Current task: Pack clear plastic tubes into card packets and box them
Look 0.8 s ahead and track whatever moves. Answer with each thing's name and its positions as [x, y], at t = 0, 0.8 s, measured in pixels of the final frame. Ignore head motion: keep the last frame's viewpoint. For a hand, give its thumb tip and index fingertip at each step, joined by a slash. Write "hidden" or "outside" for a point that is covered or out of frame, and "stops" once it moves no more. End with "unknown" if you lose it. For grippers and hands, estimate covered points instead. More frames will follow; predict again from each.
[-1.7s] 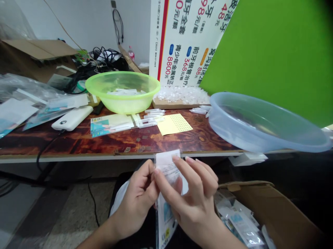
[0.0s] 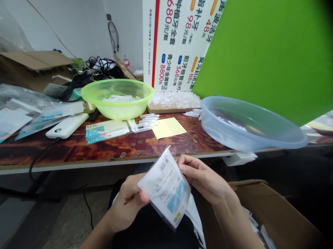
left hand: [155, 198]/[157, 212] [153, 199]/[154, 202]

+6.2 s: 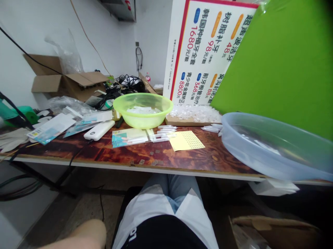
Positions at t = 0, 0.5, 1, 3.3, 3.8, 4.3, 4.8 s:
card packet in clear sleeve: [95, 118] [95, 118] [112, 125] [170, 185] [186, 203] [186, 216] [182, 220]

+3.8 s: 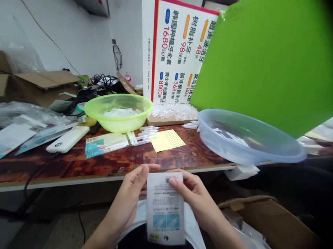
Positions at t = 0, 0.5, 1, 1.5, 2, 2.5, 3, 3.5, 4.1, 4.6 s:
card packet in clear sleeve: [165, 207] [165, 222] [161, 227] [162, 230] [161, 233] [169, 230] [167, 230] [158, 224] [153, 209] [161, 194]
left hand: [151, 164]/[159, 166] [157, 178]/[159, 176] [138, 186]/[143, 193] [138, 192]/[143, 205] [138, 192]/[143, 204] [160, 209]/[148, 192] [161, 204]/[161, 185] [150, 202]/[146, 179] [143, 196]/[139, 184] [162, 202]/[167, 182]
right hand: [167, 181]/[161, 182] [172, 182]/[168, 178] [174, 191]/[176, 198] [175, 192]/[181, 205] [175, 193]/[183, 209] [181, 188]/[188, 204] [189, 180]/[179, 172] [168, 176]/[176, 162] [165, 188]/[171, 204] [144, 203]/[164, 203]

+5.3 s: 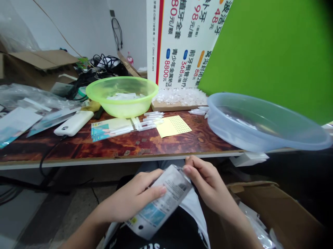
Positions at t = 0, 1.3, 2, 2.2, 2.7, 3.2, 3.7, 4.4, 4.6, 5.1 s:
card packet in clear sleeve: [159, 202] [177, 201] [168, 202] [149, 196] [168, 207] [166, 210] [167, 211] [167, 206] [168, 206] [159, 187]
left hand: [168, 188]/[173, 186] [178, 197]/[179, 179] [162, 158]/[162, 161] [142, 149]/[141, 148] [157, 163]/[159, 159] [150, 172]/[154, 184] [148, 173]/[152, 184] [155, 173]/[147, 181] [152, 174]/[144, 183] [142, 172]/[127, 174]
right hand: [182, 164]/[192, 181] [200, 152]/[202, 165] [173, 162]/[170, 161] [192, 154]/[189, 151] [172, 165]/[171, 161] [181, 173]/[180, 181] [183, 175]/[186, 188] [164, 178]/[177, 149] [168, 171]/[175, 150] [171, 166]/[174, 178]

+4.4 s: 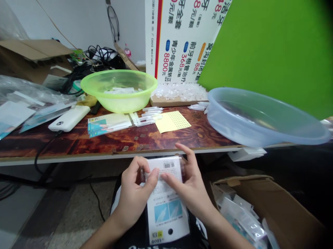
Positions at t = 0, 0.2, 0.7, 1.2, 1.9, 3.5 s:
card packet in clear sleeve: [166, 201] [168, 201] [158, 183] [163, 185] [171, 164] [171, 184]
left hand: [154, 168]/[146, 176] [152, 169]/[143, 179] [141, 168]/[125, 169] [170, 160]/[164, 161] [158, 157]/[164, 158] [161, 173]/[155, 183]
right hand: [164, 174]/[177, 144] [168, 166]/[175, 146] [171, 162]/[174, 173] [176, 166]/[176, 177] [187, 146]/[187, 157] [161, 162]/[173, 141]

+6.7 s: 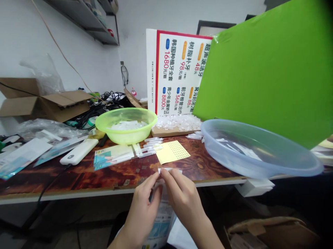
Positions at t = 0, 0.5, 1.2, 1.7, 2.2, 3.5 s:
card packet in clear sleeve: [160, 218] [148, 195] [156, 204] [163, 228] [161, 231] [153, 230]
white adhesive backing strip: [170, 171] [261, 119] hidden hidden hidden hidden
left hand: [160, 184]/[164, 173] [147, 176]/[144, 168] [152, 179]/[152, 176] [158, 192]/[160, 190] [158, 198]/[159, 193] [150, 200]/[151, 200]
right hand: [167, 178]/[159, 170] [264, 110]/[259, 112] [195, 159]/[188, 155] [172, 195]/[168, 195] [170, 202]/[162, 196] [171, 201]/[167, 198]

